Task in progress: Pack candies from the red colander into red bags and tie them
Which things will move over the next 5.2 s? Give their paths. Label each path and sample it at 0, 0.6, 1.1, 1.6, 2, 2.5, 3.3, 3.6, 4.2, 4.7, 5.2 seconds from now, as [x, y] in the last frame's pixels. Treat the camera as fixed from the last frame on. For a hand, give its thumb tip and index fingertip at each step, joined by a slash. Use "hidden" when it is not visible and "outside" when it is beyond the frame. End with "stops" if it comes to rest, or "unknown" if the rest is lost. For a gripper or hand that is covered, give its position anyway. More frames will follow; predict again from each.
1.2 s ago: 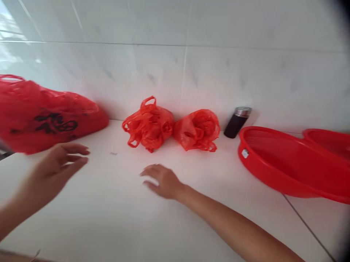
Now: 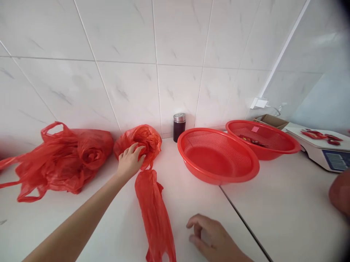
red plastic bag: [155, 215] [156, 233] [151, 229] [150, 195] [150, 198] [166, 227] [152, 218] [161, 222] [155, 218] [145, 218] [143, 204]
left hand: [143, 157]/[144, 151] [154, 209]/[153, 220] [151, 210]/[159, 213] [100, 195]/[97, 191] [147, 209]/[151, 188] [141, 206]/[142, 216] [112, 224]/[121, 216] [142, 221]/[155, 210] [126, 198]/[131, 189] [139, 221]/[141, 210] unknown
right hand: [192, 253]/[186, 247] [164, 225]/[161, 222] [158, 219]/[161, 211] [189, 187]/[191, 190] [185, 197]/[186, 198] [161, 247]/[160, 230] [194, 249]/[174, 233] [174, 221]/[169, 216] [192, 248]/[179, 223] [219, 180]/[210, 171] [265, 153]/[275, 152]

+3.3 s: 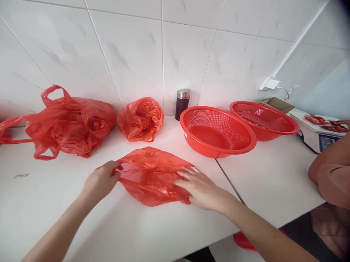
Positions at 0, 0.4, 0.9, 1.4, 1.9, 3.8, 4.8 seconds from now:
red plastic bag: [153, 177] [161, 180] [156, 176] [148, 178] [145, 168] [146, 172] [152, 179]
red candy packet with yellow characters: hidden hidden hidden hidden hidden [204, 135] [167, 171]
left hand: [120, 178]/[127, 173] [146, 175]/[157, 168] [131, 158]/[135, 152] [143, 177]/[144, 170] unknown
right hand: [188, 196]/[173, 186] [173, 177]/[168, 174] [187, 194]/[177, 179] [218, 144]/[209, 137] [262, 130]/[271, 130] [197, 132]/[201, 127] [174, 181]/[163, 168]

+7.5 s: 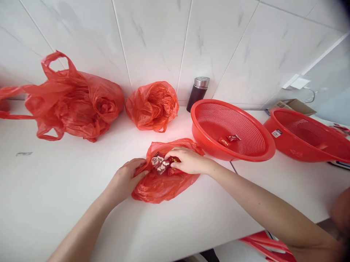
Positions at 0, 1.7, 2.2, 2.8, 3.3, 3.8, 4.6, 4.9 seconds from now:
small orange-red candy: [224, 142] [224, 142] [224, 142] [192, 122] [162, 162] stops
red and white candy packet: [234, 138] [235, 137] [227, 133] [214, 140] [171, 151] [168, 148] [171, 156] [170, 155]
right hand: [172, 164]/[165, 161] [222, 135]/[229, 136] [217, 129]/[217, 128] [194, 133]/[192, 128] [176, 145]/[165, 133] [176, 150]/[173, 140] [179, 156]/[181, 144] [196, 167]/[195, 163]

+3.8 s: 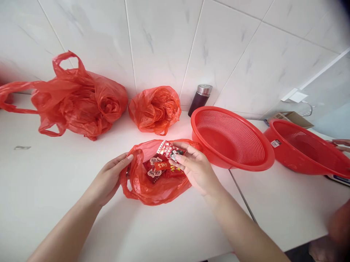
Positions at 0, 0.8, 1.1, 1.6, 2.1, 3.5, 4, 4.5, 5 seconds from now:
red plastic bag: [159, 173] [158, 172] [158, 172] [159, 166] [174, 178] [186, 165] [177, 241] [193, 212] hidden
red candy packet with yellow characters: [175, 170] [175, 170] [175, 170] [179, 172] hidden hidden hidden [193, 193] hidden
pair of dark red candy packets with white emblems: [155, 168] [155, 168] [155, 168] [154, 169] hidden hidden hidden [166, 189] hidden
red and white candy packet: [168, 151] [170, 160] [169, 159] [170, 162] hidden hidden hidden hidden hidden
left hand: [136, 156]/[142, 154] [138, 166]/[141, 162] [132, 179]/[133, 175] [102, 170]/[109, 148] [110, 108]/[115, 111] [88, 35]/[104, 63] [142, 119]/[146, 106] [148, 197]/[150, 186] [214, 196]/[215, 160]
right hand: [176, 155]/[174, 144] [179, 161]/[182, 148] [195, 173]/[193, 168] [219, 164]/[215, 156] [250, 127]/[236, 123] [256, 72]/[260, 41] [210, 78]/[198, 76] [254, 158]/[239, 154] unknown

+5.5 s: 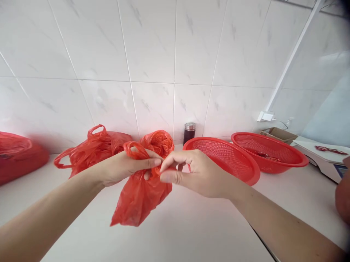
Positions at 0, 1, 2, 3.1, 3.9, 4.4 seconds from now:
red plastic bag: [142, 193] [166, 182] [158, 200] [158, 199] [159, 195] [159, 202]
left hand: [162, 162]/[159, 174] [160, 158]/[166, 154] [145, 165]/[151, 172] [157, 175]/[157, 175] [154, 168]/[152, 175] [158, 179]/[161, 181]
right hand: [162, 170]/[162, 173] [175, 145]/[177, 147] [163, 185]/[165, 170] [170, 188]/[169, 190] [177, 187]/[179, 189] [170, 190]/[173, 192]

